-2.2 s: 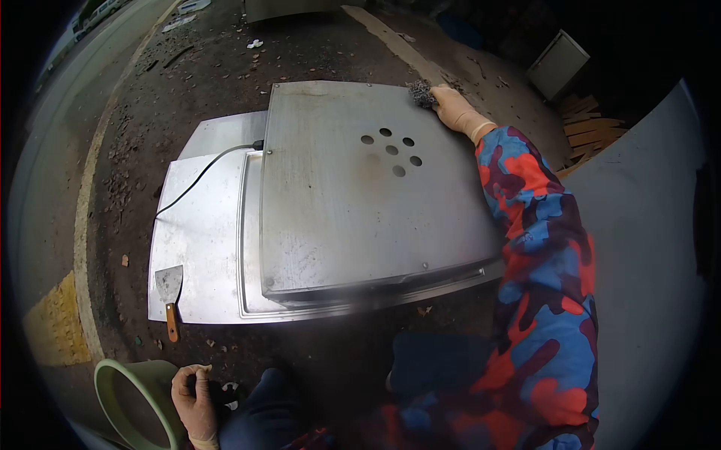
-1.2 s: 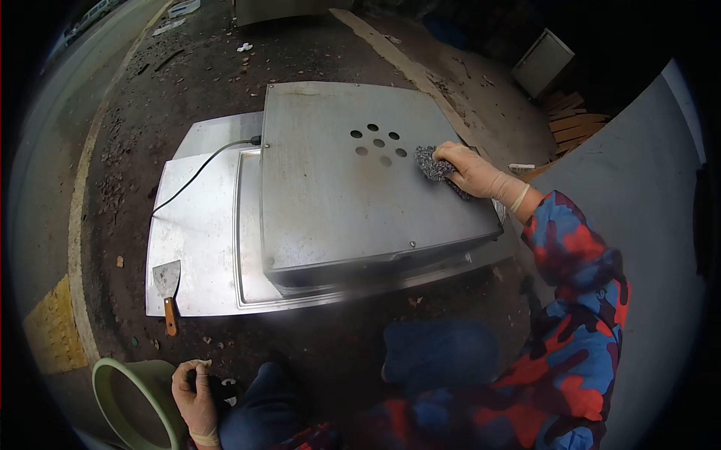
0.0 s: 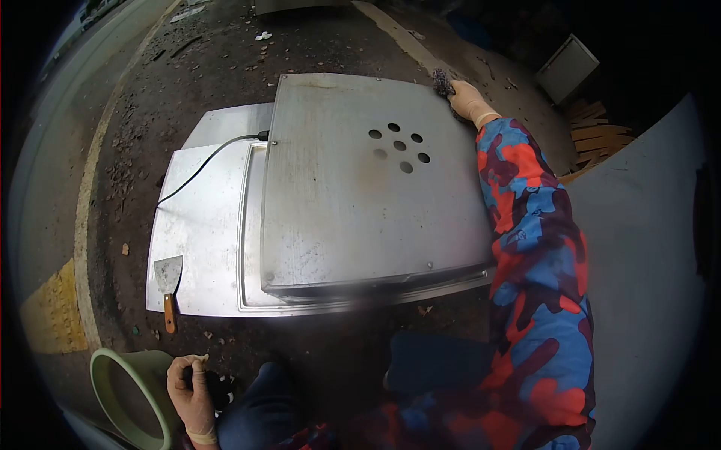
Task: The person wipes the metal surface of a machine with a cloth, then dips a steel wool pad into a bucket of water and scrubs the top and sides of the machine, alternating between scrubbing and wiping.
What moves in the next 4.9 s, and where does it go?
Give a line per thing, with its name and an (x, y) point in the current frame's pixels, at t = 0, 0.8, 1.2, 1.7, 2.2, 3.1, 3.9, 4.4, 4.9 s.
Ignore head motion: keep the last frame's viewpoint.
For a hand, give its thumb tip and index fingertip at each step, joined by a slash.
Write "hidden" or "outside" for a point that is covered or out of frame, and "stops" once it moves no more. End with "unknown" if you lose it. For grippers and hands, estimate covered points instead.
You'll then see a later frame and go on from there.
steel wool pad: (443, 83) (449, 83) (439, 78) (476, 197) (477, 121) (444, 115) (377, 144) (357, 71) (365, 67)
black cloth: (217, 386) (220, 388) (220, 384) (228, 405) (224, 406) (220, 406) (220, 392) (218, 394) (209, 397)
left hand: (198, 364)/(200, 365) (200, 367)/(203, 362) (203, 361)/(206, 357) (209, 378)/(209, 376) (204, 378)/(206, 377) (201, 378)/(204, 377) (197, 365)/(199, 365) (201, 370)/(201, 372) (194, 376)/(194, 378)
right hand: (451, 95)/(450, 88) (457, 92)/(455, 86) (453, 84)/(448, 80) (490, 211)/(482, 194) (479, 129)/(479, 120) (464, 124)/(457, 117) (402, 152)/(384, 140) (376, 80)/(372, 75) (379, 81)/(379, 75)

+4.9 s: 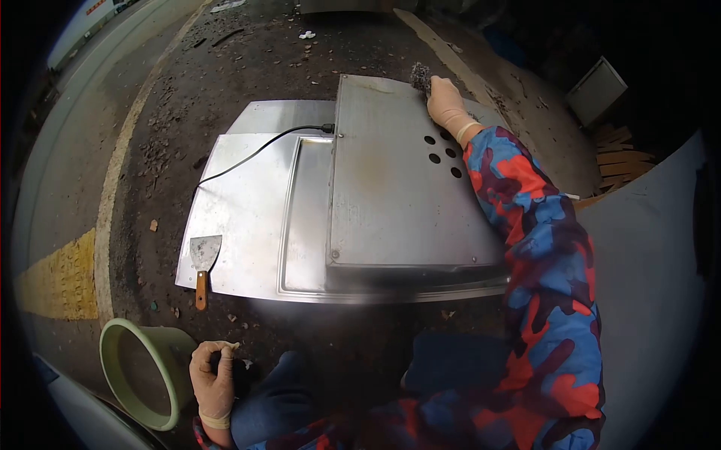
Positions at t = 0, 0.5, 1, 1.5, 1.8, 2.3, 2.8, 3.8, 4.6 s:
steel wool pad: (420, 78) (353, 128) (358, 71) (330, 60) (386, 67) (333, 70) (343, 120) (324, 190) (268, 229)
left hand: (229, 353)/(228, 355) (226, 349)/(226, 351) (227, 353)/(227, 356) (223, 351)/(222, 354) (223, 355)/(221, 356) (229, 352)/(227, 352) (236, 359)/(233, 360) (247, 373)/(250, 370) (236, 390)/(242, 382)
right hand: (433, 92)/(432, 86) (377, 135)/(365, 123) (374, 78)/(372, 74) (346, 62)/(345, 59) (400, 74)/(396, 69) (344, 77)/(342, 70) (356, 125)/(346, 113) (340, 201)/(327, 183) (287, 240)/(277, 222)

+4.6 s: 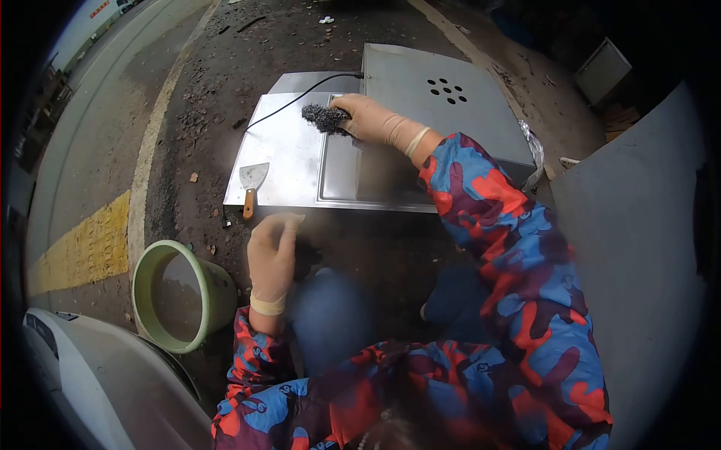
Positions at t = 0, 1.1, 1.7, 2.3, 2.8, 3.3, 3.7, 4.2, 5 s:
steel wool pad: (326, 117) (538, 172) (552, 180) (552, 180) (545, 167) (553, 168) (555, 172) (552, 174) (551, 167)
black cloth: hidden (390, 122) (404, 121) (393, 60) (382, 48) (432, 66) (415, 62) (447, 91) (433, 58)
left hand: (291, 220)/(295, 219) (449, 136)/(453, 118) (393, 126)/(405, 108) (390, 61)/(391, 47) (374, 48)/(377, 40) (433, 65)/(437, 56) (419, 71)/(431, 69) (458, 121)/(466, 108) (433, 43)/(422, 34)
right hand: (338, 124)/(332, 113) (534, 174)/(531, 167) (548, 184)/(547, 175) (549, 187)/(549, 177) (545, 169)/(543, 167) (550, 175)/(550, 166) (550, 180)/(550, 170) (548, 181)/(545, 170) (546, 175)/(547, 165)

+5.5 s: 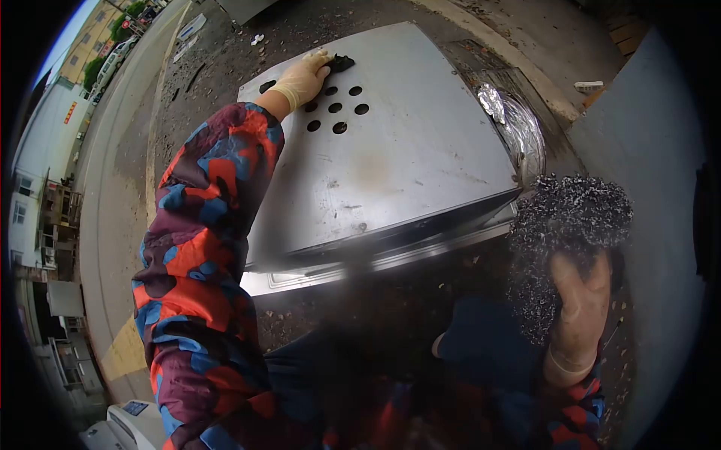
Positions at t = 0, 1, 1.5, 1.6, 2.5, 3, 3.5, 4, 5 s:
steel wool pad: (563, 231) (558, 295) (565, 290) (570, 283) (589, 256) (592, 223) (590, 221) (571, 236) (578, 232)
black cloth: (321, 70) (273, 225) (434, 154) (458, 131) (427, 55) (415, 20) (389, 23) (397, 125) (405, 95)
left hand: (327, 68)/(329, 55) (301, 250)/(305, 220) (461, 192)/(484, 143) (492, 173)/(514, 129) (465, 68)/(459, 50) (414, 16)/(405, 14) (404, 32)/(396, 31) (395, 161)/(423, 132) (409, 118)/(428, 99)
right hand: (550, 256)/(556, 221) (541, 319)/(541, 285) (547, 309)/(549, 275) (551, 304)/(555, 269) (578, 280)/(583, 248) (581, 244)/(593, 209) (575, 248)/(581, 212) (550, 263)/(555, 232) (563, 254)/(565, 228)

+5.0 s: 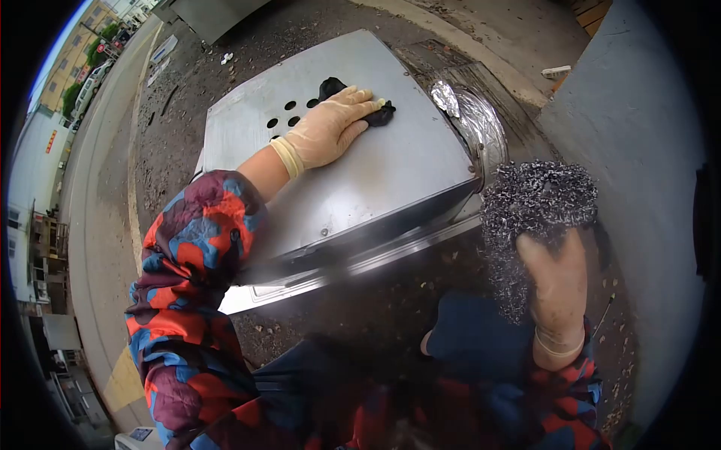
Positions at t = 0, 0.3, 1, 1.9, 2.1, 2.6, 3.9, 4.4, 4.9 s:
steel wool pad: (535, 211) (524, 230) (539, 237) (529, 208) (521, 212) (560, 228) (463, 281) (511, 257) (526, 242)
black cloth: (356, 102) (314, 198) (301, 156) (342, 40) (356, 48) (250, 83) (226, 164) (225, 105) (319, 43)
left hand: (362, 123)/(379, 103) (340, 254)/(373, 224) (342, 195)/(365, 164) (375, 43)/(378, 35) (371, 58)/(379, 48) (254, 91)/(258, 79) (240, 177)/(244, 158) (240, 103)/(240, 97) (340, 48)/(341, 42)
right hand: (521, 236)/(520, 210) (511, 251)/(507, 223) (528, 262)/(525, 233) (514, 242)/(518, 202) (507, 244)/(507, 213) (543, 258)/(547, 225) (452, 300)/(448, 269) (499, 283)/(500, 248) (511, 272)/(509, 240)

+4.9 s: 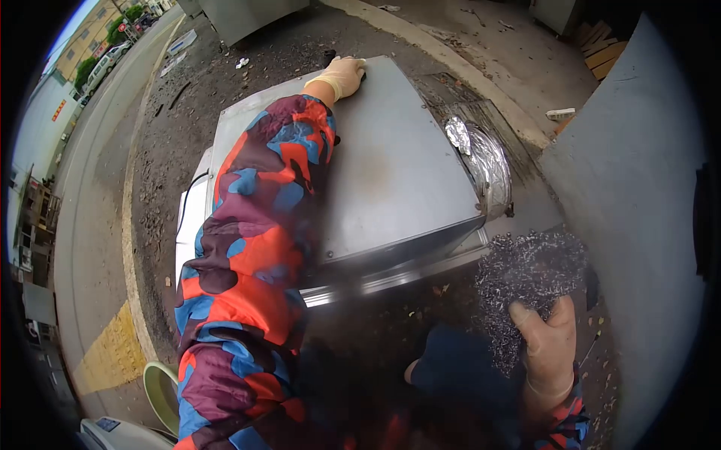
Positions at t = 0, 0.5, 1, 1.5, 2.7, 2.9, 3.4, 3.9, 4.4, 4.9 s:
steel wool pad: (527, 279) (476, 300) (392, 182) (387, 166) (364, 139) (256, 211) (266, 162) (239, 158) (208, 178) (233, 119)
black cloth: (341, 63) (310, 196) (190, 377) hidden hidden hidden (272, 357) (273, 354) hidden hidden
left hand: (361, 72)/(362, 65) (308, 196)/(332, 179) (178, 374)/(185, 355) (210, 361)/(216, 349) (249, 362)/(254, 354) (256, 360)/(262, 353) (261, 355)/(266, 347) stops
right hand: (511, 307)/(512, 277) (501, 282)/(484, 250) (373, 173)/(387, 149) (380, 165)/(388, 129) (351, 142)/(361, 117) (272, 225)/(263, 198) (272, 166)/(264, 146) (240, 157)/(239, 148) (216, 185)/(216, 176) (236, 120)/(236, 108)

